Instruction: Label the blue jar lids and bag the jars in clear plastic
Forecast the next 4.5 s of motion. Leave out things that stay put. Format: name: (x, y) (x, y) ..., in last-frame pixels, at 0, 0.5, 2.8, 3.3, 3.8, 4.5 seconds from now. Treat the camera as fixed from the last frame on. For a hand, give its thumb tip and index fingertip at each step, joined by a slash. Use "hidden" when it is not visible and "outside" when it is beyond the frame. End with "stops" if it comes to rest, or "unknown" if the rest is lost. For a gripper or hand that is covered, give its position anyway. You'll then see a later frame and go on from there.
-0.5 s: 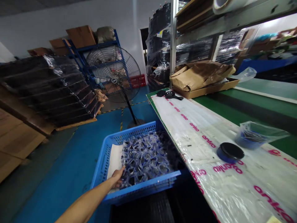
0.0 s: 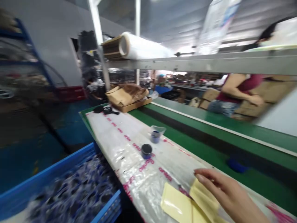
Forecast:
small yellow label sheet: (204, 197) (204, 197) (204, 197) (204, 197) (209, 192) (201, 205)
right hand: (200, 178)/(196, 177) (216, 172)/(209, 173) unknown

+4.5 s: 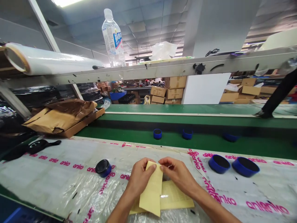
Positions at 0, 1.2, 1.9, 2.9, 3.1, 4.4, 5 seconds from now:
blue jar with dark lid: (103, 168) (103, 168) (103, 168) (112, 165) (127, 159) (140, 159) (140, 160)
small yellow label sheet: (152, 189) (158, 197) (154, 196) (149, 185) stops
left hand: (156, 165)/(156, 166) (158, 167)/(156, 174) (154, 170)/(154, 174) (118, 166)/(109, 157) (132, 164)/(126, 151) (146, 161)/(136, 148) (145, 162)/(136, 149)
right hand: (161, 166)/(158, 167) (162, 170)/(160, 174) (165, 165)/(164, 171) (155, 155)/(155, 164) (147, 152)/(148, 158) (142, 152)/(144, 159) (141, 153)/(143, 160)

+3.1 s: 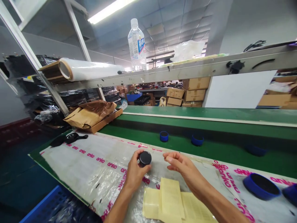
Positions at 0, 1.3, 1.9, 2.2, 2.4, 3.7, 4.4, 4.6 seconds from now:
blue jar with dark lid: (144, 159) (157, 161) (157, 161) (157, 162) (157, 161) (158, 163) (125, 150) (125, 150)
left hand: (149, 165)/(143, 151) (164, 165)/(154, 149) (163, 165)/(154, 150) (162, 167)/(154, 151) (162, 168)/(154, 151) (161, 170)/(153, 151) (143, 142)/(140, 133) (154, 133)/(152, 127)
right hand: (168, 156)/(168, 162) (161, 155)/(163, 163) (160, 156)/(162, 163) (161, 156)/(162, 163) (161, 156)/(162, 162) (163, 156)/(163, 154) (178, 172)/(175, 167) (187, 168)/(183, 162)

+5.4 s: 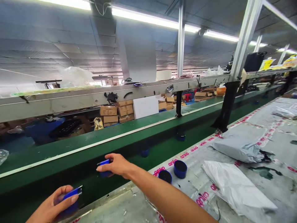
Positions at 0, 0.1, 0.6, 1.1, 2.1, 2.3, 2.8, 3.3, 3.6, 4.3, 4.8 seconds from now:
blue jar with dark lid: (70, 201) (76, 201) (144, 208) (162, 215) (155, 213) (168, 202) (157, 200) (153, 191) (152, 192) (150, 196) (150, 196)
blue jar with dark lid: (113, 179) (118, 175) outside outside (216, 199) (211, 193) (210, 193) (199, 169) (201, 173) stops
blue jar with dark lid: (165, 177) (165, 177) (165, 177) (165, 177) (165, 177) (165, 177) (165, 177) (165, 177) (165, 177) (170, 182) (161, 174)
blue jar with dark lid: (180, 168) (180, 168) (180, 168) (180, 168) (180, 168) (180, 168) (180, 168) (180, 168) (180, 168) (186, 175) (185, 170)
left hand: (81, 191)/(77, 190) (86, 190)/(86, 183) (147, 212)/(143, 192) (159, 222)/(162, 202) outside/(153, 195) (170, 217)/(164, 189) (158, 213)/(157, 183) (157, 191)/(153, 185) (169, 203)/(165, 171) (175, 177)/(173, 169) (162, 166)/(163, 165)

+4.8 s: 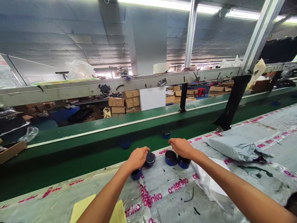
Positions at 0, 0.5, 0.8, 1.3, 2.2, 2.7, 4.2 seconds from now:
blue jar with dark lid: (149, 159) (154, 164) (151, 165) (151, 166) (152, 167) (152, 170) (152, 170)
blue jar with dark lid: (171, 158) (167, 160) (166, 161) (165, 164) (171, 165) stops
blue jar with dark lid: (166, 134) (166, 134) (166, 134) (166, 134) (166, 134) (153, 136) outside
left hand: (148, 151)/(151, 151) (155, 172)/(155, 157) (150, 175)/(153, 158) (153, 177)/(150, 160) (158, 180)/(153, 162) (125, 147)/(123, 138) (158, 173)/(163, 203)
right hand: (168, 149)/(169, 145) (165, 165)/(164, 154) (160, 155)/(166, 152) (166, 165)/(160, 155) (160, 145)/(159, 138) (156, 140)/(155, 135) (176, 204)/(156, 188)

